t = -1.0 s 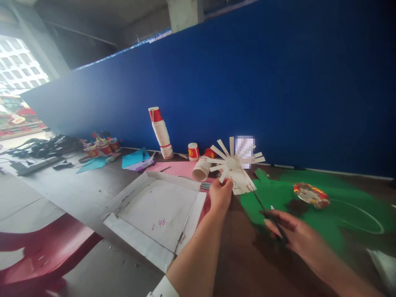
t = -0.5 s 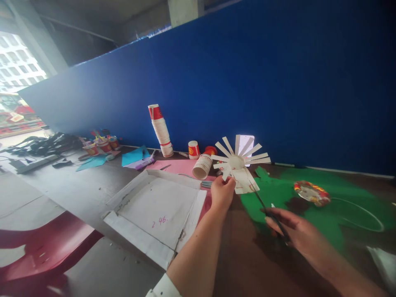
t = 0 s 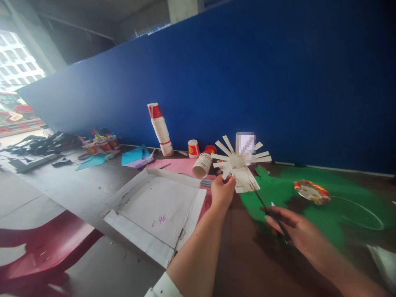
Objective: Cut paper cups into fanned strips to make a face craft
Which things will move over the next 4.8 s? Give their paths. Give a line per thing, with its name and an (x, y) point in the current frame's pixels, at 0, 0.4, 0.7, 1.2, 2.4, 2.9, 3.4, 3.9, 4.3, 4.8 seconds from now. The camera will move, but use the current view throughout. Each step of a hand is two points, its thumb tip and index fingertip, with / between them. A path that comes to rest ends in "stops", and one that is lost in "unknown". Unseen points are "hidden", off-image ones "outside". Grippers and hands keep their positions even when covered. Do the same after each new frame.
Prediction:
white paper cup cut into fanned strips: (236, 162) (232, 161) (230, 161) (231, 167) (232, 172) stops
black scissors: (269, 211) (267, 211) (269, 209) (273, 207) (277, 202) stops
left hand: (234, 179)/(234, 183) (234, 177)/(233, 180) (237, 177)/(235, 180) (245, 179)/(239, 183) (252, 186)/(250, 187) stops
right hand: (266, 215)/(259, 210) (264, 215)/(257, 211) (268, 213)/(259, 210) (269, 209)/(262, 206) (274, 205)/(268, 203) stops

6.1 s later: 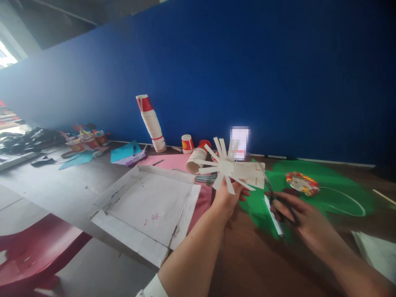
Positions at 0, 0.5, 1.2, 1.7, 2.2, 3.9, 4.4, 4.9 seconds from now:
black scissors: (273, 195) (274, 195) (275, 197) (275, 197) (273, 196) (264, 199) (265, 198) (269, 197)
right hand: (271, 201)/(266, 194) (272, 202)/(267, 196) (271, 203)/(270, 200) (272, 201)/(268, 197) (270, 202)/(267, 195) (260, 204)/(258, 201) (263, 202)/(258, 198) (265, 203)/(261, 197)

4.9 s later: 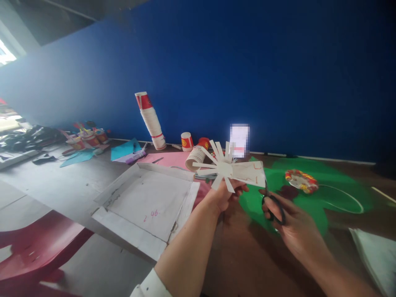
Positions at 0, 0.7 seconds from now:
white paper cup cut into fanned strips: (225, 170) (233, 181)
left hand: (248, 181)/(244, 183) (261, 186)/(259, 190)

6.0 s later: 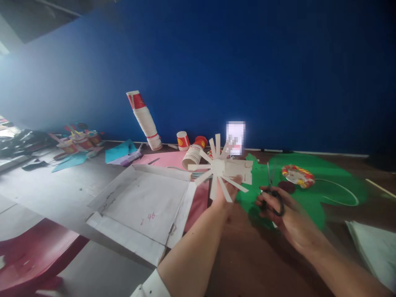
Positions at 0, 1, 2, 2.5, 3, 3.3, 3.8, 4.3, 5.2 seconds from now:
white paper cup cut into fanned strips: (219, 167) (235, 148) (237, 148) (227, 155) (225, 160) stops
black scissors: (270, 191) (260, 195) (261, 194) (264, 192) stops
left hand: (243, 174)/(242, 174) (237, 173)/(236, 173) (238, 174)/(238, 174) (245, 177)/(242, 174) (248, 179)/(244, 176) (249, 179)/(244, 176) (248, 179)/(244, 175) (250, 179)/(245, 176) (245, 178)/(243, 174)
right hand: (262, 193)/(262, 190) (258, 200)/(251, 194) (258, 198)/(251, 193) (260, 196)/(255, 190) stops

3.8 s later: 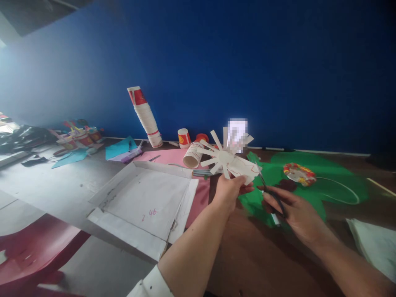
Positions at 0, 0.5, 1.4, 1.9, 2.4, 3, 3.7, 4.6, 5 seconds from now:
white paper cup cut into fanned strips: (226, 158) (226, 158) (227, 155) (229, 153) (235, 148) (239, 147) (243, 146) (246, 146) (249, 147)
black scissors: (265, 189) (266, 188) (266, 189) (265, 189) (264, 192) (263, 193) (262, 194) stops
left hand: (250, 176)/(246, 173) (251, 176)/(246, 173) (247, 175)/(245, 171) (246, 174)/(243, 171) (240, 171)/(237, 171) stops
right hand: (261, 193)/(256, 188) (262, 192)/(257, 188) (262, 192)/(256, 189) (262, 193)/(257, 191) (260, 197)/(254, 191) (262, 199)/(253, 195) (259, 199)/(252, 194) (259, 200)/(251, 197) (260, 201)/(251, 198)

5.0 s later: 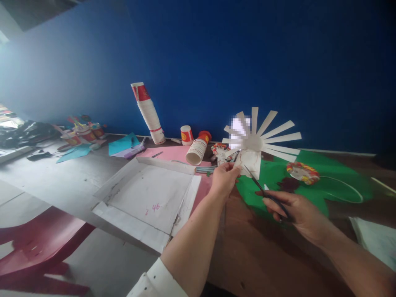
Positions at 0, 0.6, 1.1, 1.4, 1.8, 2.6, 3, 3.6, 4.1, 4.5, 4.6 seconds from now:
white paper cup cut into fanned strips: (252, 144) (254, 144) (257, 145) (256, 145) (259, 146) (267, 150) (269, 151) (269, 150) (268, 147) stops
left hand: (242, 166)/(241, 168) (242, 166)/(241, 168) (241, 166)/(241, 168) (241, 166)/(241, 168) (242, 167)/(242, 168) (246, 164)/(243, 163) stops

